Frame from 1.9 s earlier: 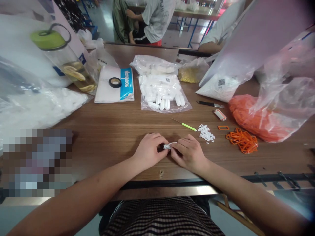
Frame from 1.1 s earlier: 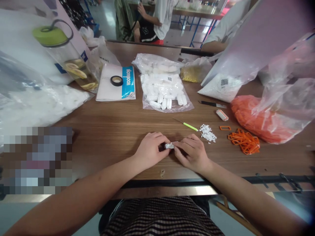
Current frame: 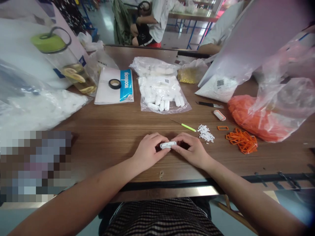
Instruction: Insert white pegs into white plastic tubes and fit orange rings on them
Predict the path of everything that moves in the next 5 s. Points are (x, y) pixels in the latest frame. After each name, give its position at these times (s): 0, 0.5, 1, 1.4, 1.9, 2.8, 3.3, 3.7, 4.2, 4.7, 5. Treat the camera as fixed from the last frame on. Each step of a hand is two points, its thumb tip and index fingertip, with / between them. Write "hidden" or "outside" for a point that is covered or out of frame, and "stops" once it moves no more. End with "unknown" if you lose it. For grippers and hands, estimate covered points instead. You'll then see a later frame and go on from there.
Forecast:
green-handled pick tool: (187, 127) (186, 126) (197, 119) (201, 118) (188, 139) (182, 148) (187, 141) (187, 141) (182, 146) (189, 142) (188, 142)
right hand: (173, 147)/(171, 144) (186, 130)/(186, 129) (194, 121)/(195, 120) (189, 120)/(189, 126) (180, 130)/(179, 141) (171, 142)/(175, 152) (177, 135)/(176, 146) (178, 134)/(176, 145) (172, 139)/(174, 151) (179, 134)/(177, 146) (179, 134)/(177, 145)

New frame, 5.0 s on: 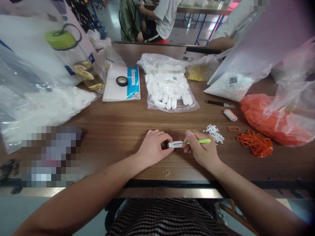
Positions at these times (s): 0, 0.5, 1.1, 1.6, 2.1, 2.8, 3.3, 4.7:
green-handled pick tool: (197, 142) (195, 148) (197, 143) (201, 142) (199, 142) (197, 145) (201, 143) (201, 142)
right hand: (187, 133)/(184, 145) (184, 139)/(184, 151) (187, 134)/(185, 146) (191, 132)/(187, 144) (190, 132)/(186, 145) (185, 138)/(185, 149) (192, 133)/(188, 145) (191, 133)/(187, 145)

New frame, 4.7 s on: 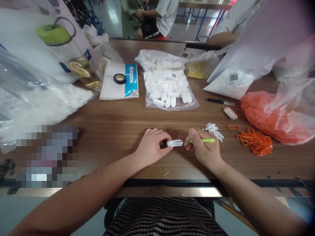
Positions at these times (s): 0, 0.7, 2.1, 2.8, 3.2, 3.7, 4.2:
green-handled pick tool: (200, 141) (202, 143) (201, 147) (200, 145) (204, 144) (202, 143) (197, 150)
right hand: (191, 132)/(186, 144) (192, 133)/(188, 145) (188, 137)/(186, 148) (189, 136)/(187, 147) (192, 135)/(188, 147) (193, 133)/(189, 146) (185, 140)/(186, 152)

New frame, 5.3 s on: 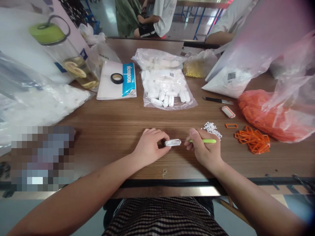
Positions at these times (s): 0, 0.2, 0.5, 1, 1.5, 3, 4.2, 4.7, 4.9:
green-handled pick tool: (201, 141) (200, 141) (195, 147) (201, 140) (200, 139) (201, 140) (200, 140) (197, 142) (204, 142)
right hand: (191, 131)/(187, 144) (191, 131)/(187, 144) (184, 138)/(187, 150) (192, 131)/(188, 144) (190, 130)/(187, 143) (192, 130)/(187, 143) (190, 131)/(187, 144) (185, 135)/(185, 147) (191, 133)/(188, 145)

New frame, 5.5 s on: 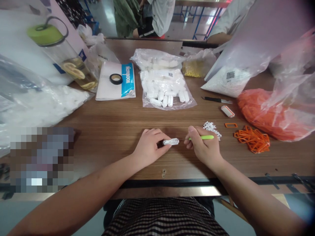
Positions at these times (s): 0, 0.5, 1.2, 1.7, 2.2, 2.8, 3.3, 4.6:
right hand: (190, 129)/(187, 142) (189, 133)/(188, 145) (189, 129)/(188, 142) (192, 129)/(189, 143) (190, 130)/(188, 143) (187, 133)/(187, 146) (192, 129)/(189, 141) (186, 135)/(187, 147)

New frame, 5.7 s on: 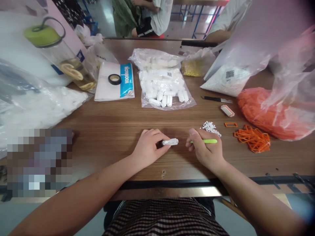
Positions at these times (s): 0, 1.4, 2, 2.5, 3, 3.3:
green-handled pick tool: (202, 141) (195, 131) (188, 134) stops
orange rectangular ring: (231, 125) (231, 125) (233, 124) (234, 124) (223, 118) (176, 134)
left hand: (169, 145)/(170, 142) (170, 146)/(170, 140) (169, 145)/(171, 140) (167, 144)/(171, 140) (173, 146)/(175, 140) (171, 144)/(174, 130)
right hand: (191, 132)/(189, 145) (189, 129)/(187, 130) (230, 125)/(224, 124) (229, 124)/(231, 128) (221, 123)/(221, 126) (177, 144)/(178, 147)

